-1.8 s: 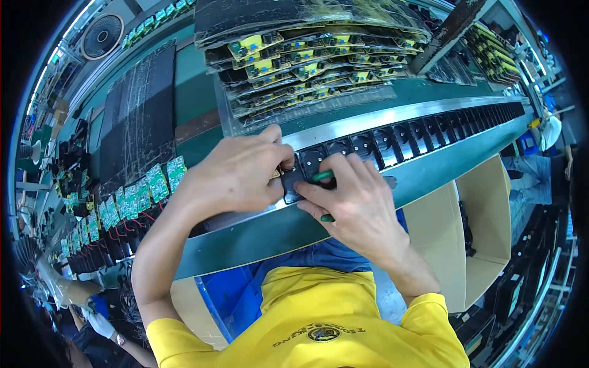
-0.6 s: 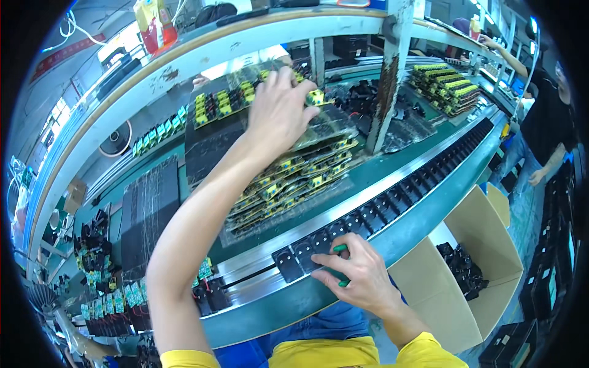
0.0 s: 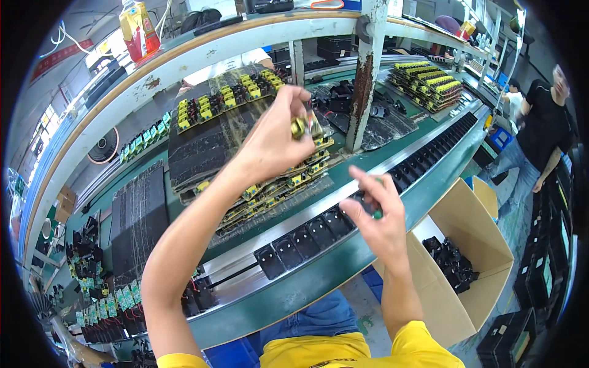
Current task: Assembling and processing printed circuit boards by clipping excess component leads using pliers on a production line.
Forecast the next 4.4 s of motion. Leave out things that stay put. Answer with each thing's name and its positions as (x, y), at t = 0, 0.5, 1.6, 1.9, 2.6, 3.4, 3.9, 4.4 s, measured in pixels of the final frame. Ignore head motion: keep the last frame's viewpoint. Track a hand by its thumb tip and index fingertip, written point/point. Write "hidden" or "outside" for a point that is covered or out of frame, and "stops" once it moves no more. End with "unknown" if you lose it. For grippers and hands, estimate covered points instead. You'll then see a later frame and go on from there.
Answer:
green-handled pliers: (375, 201) (317, 223) (316, 243) (311, 263) (297, 270) (299, 269) (286, 237) (268, 245)
small wired circuit board: (300, 128) (259, 229) (245, 271) (233, 264) (240, 254) (248, 256) (243, 261) (246, 262)
left hand: (302, 138)/(307, 104) (268, 241)/(268, 195) (276, 266)/(271, 264) (254, 264)/(251, 264) (252, 256)/(250, 254) (256, 260)/(254, 255) (250, 260)/(257, 258) (251, 259)/(256, 258)
right hand: (340, 207)/(347, 178) (274, 240)/(274, 216) (281, 267)/(288, 254) (284, 278)/(286, 268) (285, 275)/(284, 268) (288, 275)/(283, 266) (303, 199)/(274, 212) (271, 205)/(257, 217)

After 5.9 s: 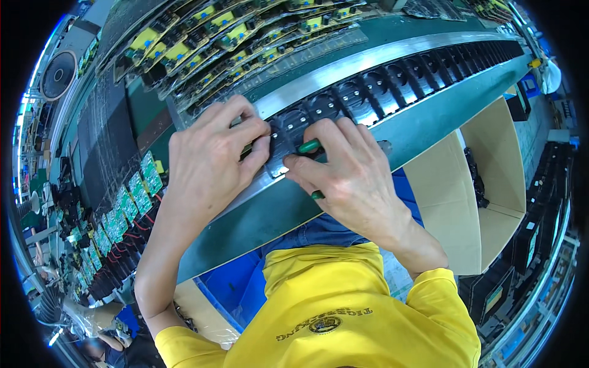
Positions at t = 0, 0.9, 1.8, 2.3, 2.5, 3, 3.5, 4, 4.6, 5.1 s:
green-handled pliers: (311, 160) (283, 105) (318, 157) (326, 188) (286, 238) (162, 261) (216, 253) (215, 244) stops
small wired circuit board: (245, 147) (252, 148) (242, 115) (169, 154) (158, 159) hidden hidden hidden hidden hidden
black plastic housing: (277, 150) (281, 156) (271, 150) (205, 202) hidden hidden hidden hidden hidden hidden
bunch of circuit boards with housings: hidden hidden hidden hidden (147, 214) (147, 214) (158, 195) (165, 192) (110, 250) (116, 245)
left hand: (250, 139)/(250, 139) (261, 147)/(258, 146) (254, 127)/(258, 108) (202, 177)/(201, 151) (208, 198)/(200, 165) (160, 243)/(121, 241) (214, 234)/(185, 230) stops
right hand: (298, 171)/(292, 166) (302, 41)/(256, 64) (301, 168)/(295, 158) (293, 206)/(270, 184) (241, 250)/(206, 192) (136, 180)/(118, 137) (158, 204)/(130, 161) (162, 194)/(139, 164) (104, 245)/(86, 216) (108, 255)/(98, 223)

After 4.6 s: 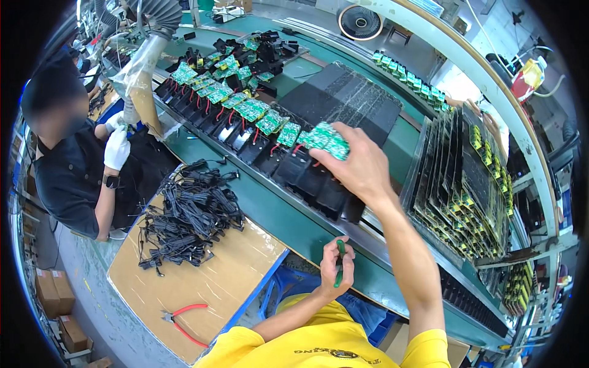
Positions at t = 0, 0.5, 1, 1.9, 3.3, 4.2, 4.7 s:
green-handled pliers: (340, 262) (338, 263) (330, 259) hidden (486, 286) (472, 301) (435, 294)
bunch of circuit boards with housings: (322, 166) (302, 160) (337, 180) hidden hidden hidden hidden
small wired circuit board: hidden hidden hidden (524, 226) (483, 269) (471, 285) (435, 244)
row of black plastic housings: (469, 305) (469, 305) (469, 305) (452, 305) (465, 285) stops
left hand: (348, 256)/(344, 237) (346, 257)/(344, 237) (343, 255)/(335, 230) (482, 214)/(486, 214) (474, 272)/(497, 262) (462, 282)/(470, 280) (425, 253)/(424, 250)
right hand: (319, 154)/(336, 129) (286, 147)/(307, 130) (331, 162)/(359, 126) (489, 315)/(488, 320) (473, 273)/(483, 266) (464, 285)/(469, 281) (423, 281)/(431, 276)

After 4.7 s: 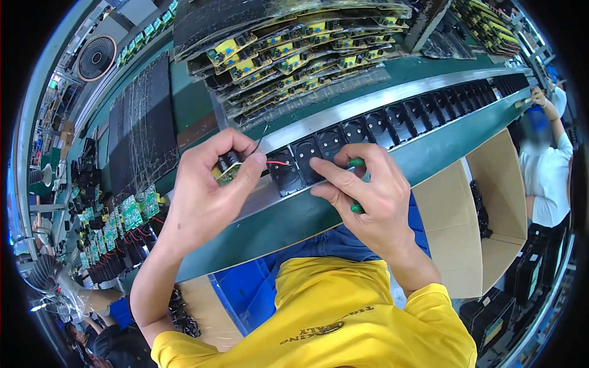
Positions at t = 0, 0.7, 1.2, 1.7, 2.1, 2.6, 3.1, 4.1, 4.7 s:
green-handled pliers: (355, 180) (325, 185) (325, 184) (348, 164) (295, 137) (288, 145) (328, 179) (311, 133) (280, 145)
small wired circuit board: (228, 168) (240, 160) (245, 161) (250, 173) (247, 166) (258, 173) (260, 170) (270, 171) (268, 167)
left hand: (261, 168)/(259, 164) (259, 163)/(255, 161) (260, 166)/(256, 162) (262, 171)/(266, 164) (262, 168)/(270, 166) (269, 166)/(272, 164) (270, 164)/(272, 159) (274, 167)/(272, 165) (278, 168)/(276, 162)
right hand: (315, 186)/(314, 172) (305, 188)/(303, 178) (305, 189)/(303, 178) (287, 178)/(288, 149) (318, 81)/(282, 97) (286, 91)/(264, 91) (316, 183)/(308, 170) (305, 94)/(272, 96) (277, 95)/(271, 117)

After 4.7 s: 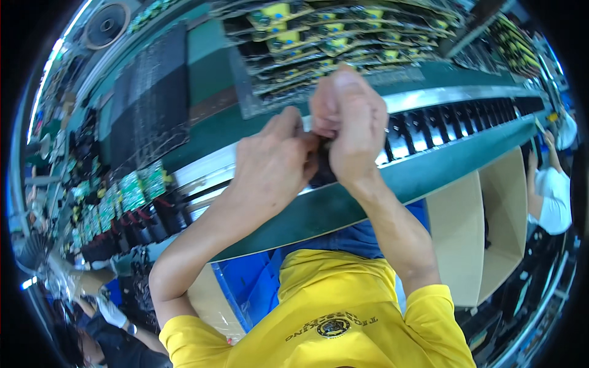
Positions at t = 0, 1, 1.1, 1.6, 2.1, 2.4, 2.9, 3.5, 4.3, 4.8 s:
green-handled pliers: (328, 133) (360, 188) (354, 186) (395, 170) (449, 161) (509, 132) (461, 148) (382, 173) (373, 173) (439, 143)
small wired circuit board: (302, 155) (192, 155) (172, 172) hidden hidden hidden hidden hidden hidden hidden
black plastic housing: (320, 168) (211, 204) (192, 211) hidden hidden hidden hidden hidden hidden hidden
small wired circuit board: hidden hidden hidden outside outside (476, 51) (392, 149) (299, 136) (300, 137) (300, 150)
black plastic housing: (342, 151) (342, 151) (342, 151) (342, 151) (342, 151) (342, 151) (342, 151) (342, 151) (341, 153) (369, 152)
left hand: (307, 156)/(305, 149) (203, 191)/(208, 181) (188, 191)/(194, 178) outside outside (477, 63)/(492, 48) (399, 155)/(401, 152) (328, 142)/(321, 142) (319, 140)/(313, 135) (318, 149)/(324, 145)
right hand: (332, 78)/(321, 101) (337, 192)/(337, 172) (334, 194)/(333, 175) (362, 177)/(365, 158) (414, 163)/(422, 142) (482, 103)/(498, 80) (416, 139)/(425, 125) (364, 176)/(366, 162) (356, 174)/(357, 163) (425, 139)/(395, 106)

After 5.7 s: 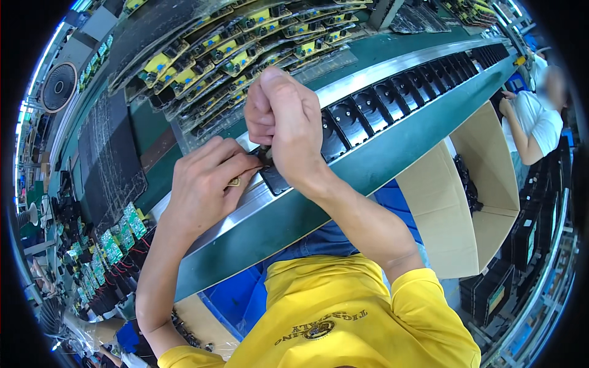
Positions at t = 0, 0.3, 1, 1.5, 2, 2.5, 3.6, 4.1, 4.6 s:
green-handled pliers: (264, 150) (338, 183) (320, 172) (320, 170) (294, 125) (260, 142) (414, 96) (428, 85) (440, 116)
small wired circuit board: (234, 180) (241, 178) (254, 172) (263, 169) (254, 174) (250, 176) (184, 165) (147, 226) hidden
black plastic housing: (274, 178) (274, 178) (277, 169) (279, 169) (275, 178) (275, 178) (217, 205) (170, 257) hidden
left hand: (250, 171)/(253, 167) (252, 174)/(252, 170) (259, 159)/(258, 156) (266, 158)/(265, 157) (256, 166)/(253, 167) (256, 172)/(253, 172) (200, 205)/(207, 179) (167, 107)/(177, 80) outside
right hand: (265, 77)/(243, 95) (294, 171)/(283, 129) (305, 181)/(301, 170) (305, 184)/(299, 169) (300, 72)/(246, 86) (254, 90)/(237, 115) (385, 100)/(390, 87) (417, 84)/(422, 85) (415, 111)/(423, 103)

